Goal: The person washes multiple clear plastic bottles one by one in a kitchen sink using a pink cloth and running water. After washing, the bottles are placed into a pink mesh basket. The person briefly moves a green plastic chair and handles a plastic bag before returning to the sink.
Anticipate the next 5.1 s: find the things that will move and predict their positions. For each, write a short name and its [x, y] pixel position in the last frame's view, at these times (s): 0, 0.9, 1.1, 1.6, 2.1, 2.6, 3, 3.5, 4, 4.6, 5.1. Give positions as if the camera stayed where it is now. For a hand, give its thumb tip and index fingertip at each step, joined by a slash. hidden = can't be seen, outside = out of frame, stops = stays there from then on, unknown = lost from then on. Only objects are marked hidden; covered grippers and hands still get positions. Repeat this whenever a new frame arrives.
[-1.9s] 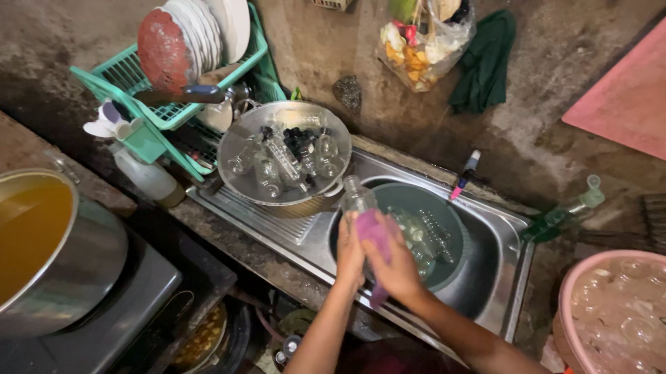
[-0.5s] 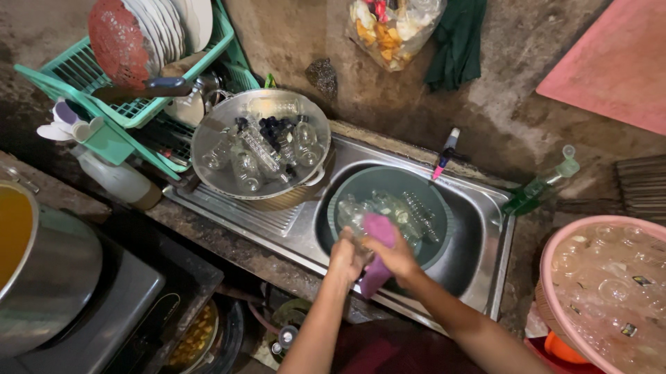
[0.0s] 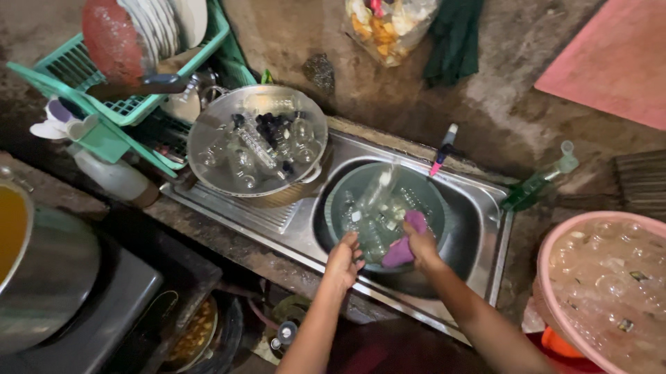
purple and pink cloth: [406, 239] [515, 230] [561, 221] [566, 204] [588, 190] [525, 215] [448, 180] [401, 183] [385, 179] [404, 177] [408, 180]
clear plastic bottle: hidden hidden hidden hidden [582, 215] [464, 175] [426, 201] [389, 214] [388, 219] [389, 224] [386, 232]
left hand: [354, 235]/[356, 231] [458, 241]/[464, 238] [469, 242]/[473, 240] [478, 232]/[481, 231] [492, 228]/[497, 231] [438, 179]/[454, 179] [412, 190]/[423, 184] [374, 198]/[377, 184] [373, 203]/[369, 191] [391, 220]/[386, 193] [386, 237]/[393, 199]
right hand: [406, 222]/[403, 221] [507, 220]/[512, 208] [550, 218]/[562, 211] [554, 206]/[582, 189] [569, 195]/[600, 182] [517, 213]/[528, 191] [446, 182]/[478, 147] [406, 169]/[400, 162] [378, 176]/[388, 148] [391, 169]/[394, 155] [393, 165]/[384, 160]

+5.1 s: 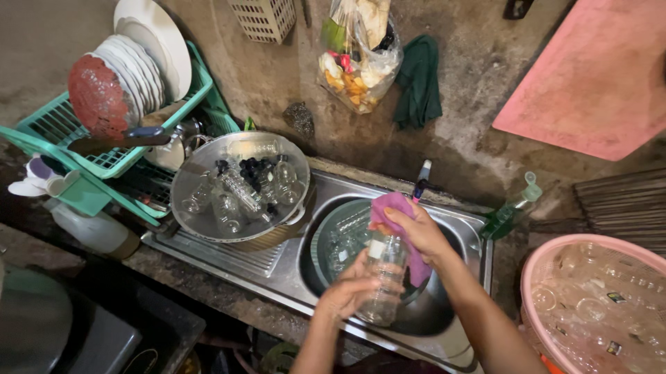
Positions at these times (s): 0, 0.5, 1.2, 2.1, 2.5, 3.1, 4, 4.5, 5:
purple and pink cloth: [401, 223] [394, 249] [364, 243] [385, 231] [410, 235] [387, 234] [342, 270] [387, 236] [380, 235]
clear plastic bottle: [383, 276] [368, 254] [358, 229] [382, 268] [398, 278] [380, 273] [339, 255] [356, 266] [365, 282]
left hand: [384, 282]/[387, 242] [358, 238]/[353, 222] [356, 238]/[343, 223] [366, 248]/[363, 237] [373, 251]/[391, 250] [371, 245]/[380, 236] [325, 240]/[346, 244] [371, 276]/[346, 237] [371, 278]/[366, 244]
right hand: [386, 209]/[376, 205] [386, 224]/[386, 202] [364, 260]/[374, 229] [375, 218]/[381, 199] [399, 213]/[391, 210] [393, 218]/[380, 225] [347, 271]/[346, 246] [391, 218]/[385, 210] [377, 222]/[369, 218]

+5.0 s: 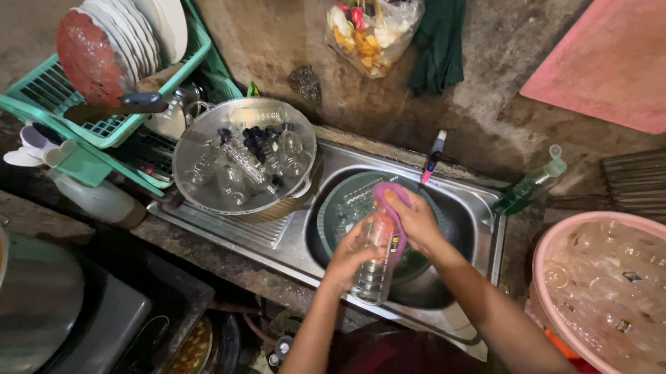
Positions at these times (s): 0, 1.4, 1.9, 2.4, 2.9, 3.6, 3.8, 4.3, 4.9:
purple and pink cloth: [392, 208] [412, 251] [379, 232] [381, 231] [374, 232] [372, 230] [393, 218] [428, 237] [453, 259]
clear plastic bottle: [377, 258] [366, 220] stops
left hand: [383, 253]/[377, 217] [364, 240]/[363, 239] [351, 228]/[350, 232] [362, 243]/[352, 224] [349, 229]/[351, 232] [355, 219]/[364, 213] [408, 244]/[391, 216] [441, 256]/[446, 262] [467, 267]/[457, 264]
right hand: [389, 194]/[380, 190] [411, 232]/[419, 230] [397, 221]/[397, 211] [406, 218]/[414, 206] [403, 209]/[403, 203] [375, 239]/[379, 206] [390, 218]/[397, 201] [477, 192]/[427, 196] [436, 227]/[460, 236]

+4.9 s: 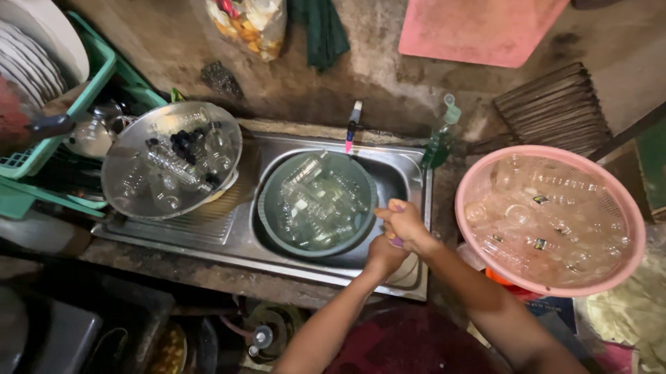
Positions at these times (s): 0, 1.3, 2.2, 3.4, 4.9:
purple and pink cloth: [396, 239] [428, 243] hidden [402, 231] [394, 246]
left hand: [411, 245]/[403, 243] [442, 257]/[423, 266] [410, 240]/[402, 240] [378, 238]/[371, 226] [375, 231]/[397, 215]
right hand: [376, 211]/[398, 216] [399, 212]/[415, 211] [397, 213]/[403, 218] [430, 202]/[425, 194] [401, 216]/[391, 210]

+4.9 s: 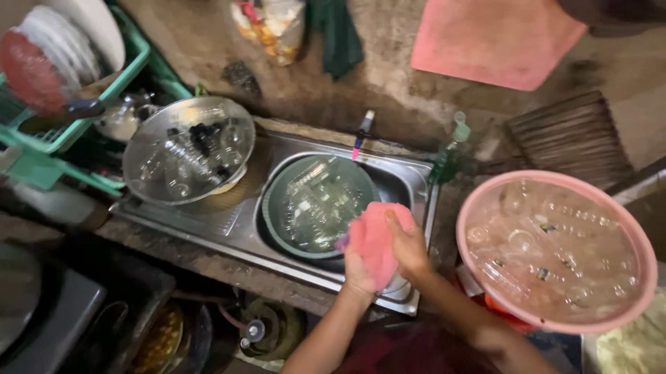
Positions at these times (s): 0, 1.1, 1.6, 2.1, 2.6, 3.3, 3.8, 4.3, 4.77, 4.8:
purple and pink cloth: [379, 241] hidden hidden [447, 221] [417, 193] [377, 193] [409, 182] [417, 192] stops
clear plastic bottle: [481, 235] [481, 235] [481, 215] [447, 172] [384, 192] [360, 182] [384, 230] [389, 216] [386, 235] [389, 234]
left hand: [360, 224]/[383, 211] [398, 231]/[395, 225] [425, 227]/[426, 220] [403, 193]/[423, 203] [374, 203]/[386, 201] [359, 202]/[362, 192] [401, 236]/[403, 213] [413, 257]/[396, 216] [381, 250]/[413, 233] [385, 250]/[413, 231]
right hand: [388, 213]/[380, 207] [477, 232]/[480, 200] [457, 227]/[472, 203] [444, 232]/[454, 191] [418, 224]/[420, 194] [373, 223]/[380, 193] [408, 179]/[388, 177] [403, 176]/[402, 167] [427, 170]/[413, 167] [431, 166]/[415, 167]

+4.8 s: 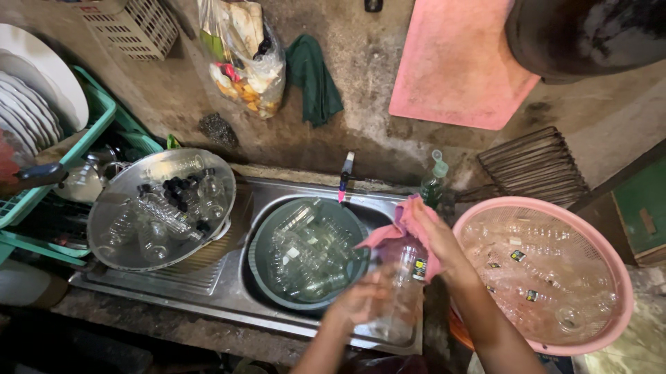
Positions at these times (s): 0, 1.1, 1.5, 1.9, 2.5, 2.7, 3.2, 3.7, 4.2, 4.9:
purple and pink cloth: [406, 229] [401, 234] [395, 223] [418, 227] [401, 234] [371, 246] [363, 254] [368, 256] [362, 279] [386, 272]
clear plastic bottle: [401, 289] [383, 248] [398, 271] [402, 281] [381, 257] [353, 234] [356, 237] [344, 259] [310, 251] [320, 257]
left hand: [387, 296]/[411, 271] [366, 236]/[375, 224] [375, 245]/[389, 240] [383, 247]/[395, 248] [385, 247]/[380, 232] [352, 225]/[371, 224] [346, 220]/[370, 226] [337, 243]/[359, 245] [324, 266]/[327, 259] [348, 268]/[354, 267]
right hand: [419, 203]/[402, 205] [390, 235]/[393, 224] [389, 220]/[393, 201] [413, 207]/[402, 204] [391, 224]/[384, 214] [361, 268]/[363, 239] [355, 274]/[363, 240] [360, 260]/[360, 237] [359, 259]/[354, 255] [385, 269]/[379, 252]

